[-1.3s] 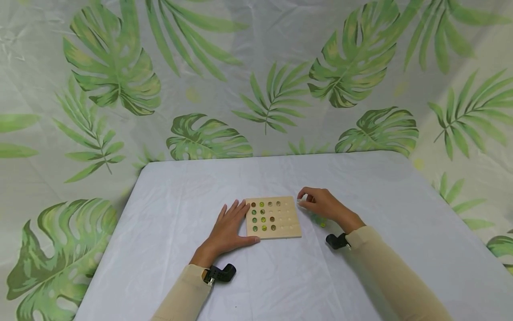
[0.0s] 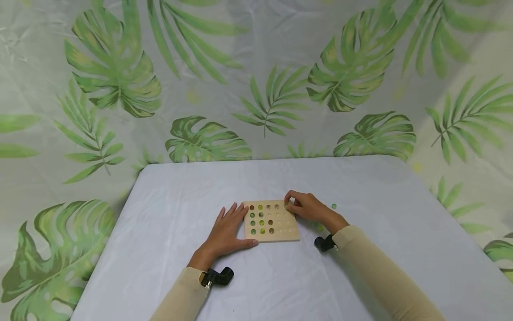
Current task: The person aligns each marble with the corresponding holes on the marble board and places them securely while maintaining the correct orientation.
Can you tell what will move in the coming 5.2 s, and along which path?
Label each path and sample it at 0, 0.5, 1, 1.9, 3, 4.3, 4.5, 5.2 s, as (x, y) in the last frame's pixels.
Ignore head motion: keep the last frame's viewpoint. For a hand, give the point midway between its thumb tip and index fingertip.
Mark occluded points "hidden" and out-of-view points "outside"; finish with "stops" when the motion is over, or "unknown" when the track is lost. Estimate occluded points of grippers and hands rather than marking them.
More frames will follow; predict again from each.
right hand: (288, 205) (287, 205) (287, 204) (287, 205) (290, 205) (312, 213) (314, 214) (316, 216)

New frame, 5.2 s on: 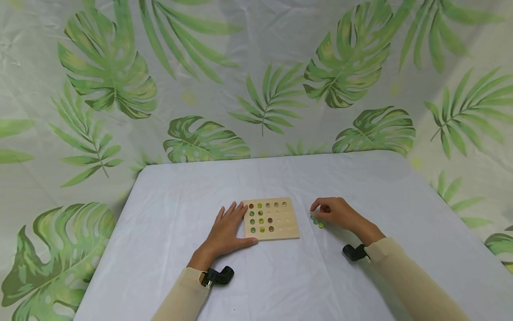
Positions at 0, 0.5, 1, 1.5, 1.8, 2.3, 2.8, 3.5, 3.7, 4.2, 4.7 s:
green glass marble: (312, 215) (312, 215) (312, 215) (312, 215) (309, 214) (301, 212) (293, 211) (282, 209) (278, 210) (272, 211) (269, 212)
right hand: (315, 213) (315, 216) (316, 216) (315, 216) (311, 215) (304, 213) (296, 210) (285, 209) (282, 210) (276, 212) (272, 212)

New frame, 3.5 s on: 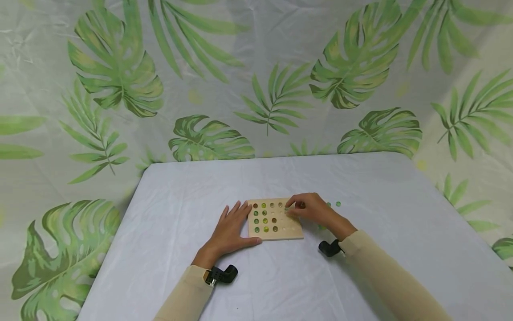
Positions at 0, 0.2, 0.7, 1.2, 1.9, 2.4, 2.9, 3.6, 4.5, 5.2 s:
green glass marble: (286, 210) (283, 210) (277, 211) stops
right hand: (289, 210) (286, 211) (280, 213) (277, 212) (276, 212) (276, 211) (276, 212) (281, 211) (304, 209) (317, 209)

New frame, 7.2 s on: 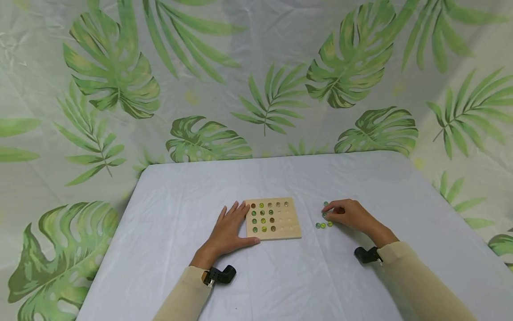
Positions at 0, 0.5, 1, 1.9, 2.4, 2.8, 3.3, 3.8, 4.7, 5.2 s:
green glass marble: (324, 215) (324, 215) (315, 211) (300, 208) (294, 206) (289, 206) (282, 208) stops
right hand: (327, 214) (326, 214) (319, 211) (303, 208) (296, 206) (291, 206) (285, 209) stops

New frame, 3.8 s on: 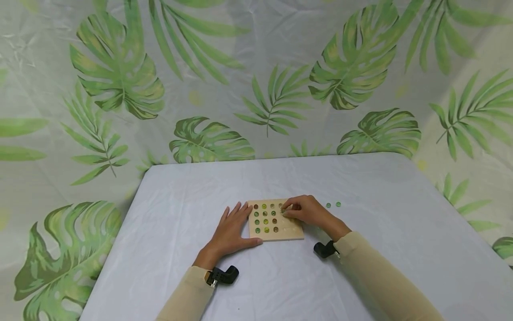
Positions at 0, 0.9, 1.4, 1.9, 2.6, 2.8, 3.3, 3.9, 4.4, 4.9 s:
right hand: (286, 211) (285, 212) (285, 212) (284, 212) (292, 210) (298, 207) (315, 202) (325, 200) (328, 201) (330, 203)

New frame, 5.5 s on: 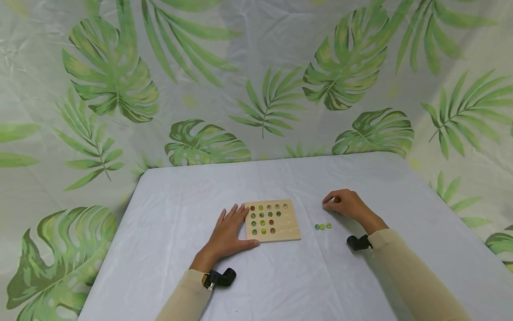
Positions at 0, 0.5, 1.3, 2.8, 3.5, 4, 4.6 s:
green glass marble: (324, 204) (324, 205) (322, 205) (298, 207) (288, 210) stops
right hand: (326, 204) (327, 205) (324, 206) (301, 207) (292, 210) stops

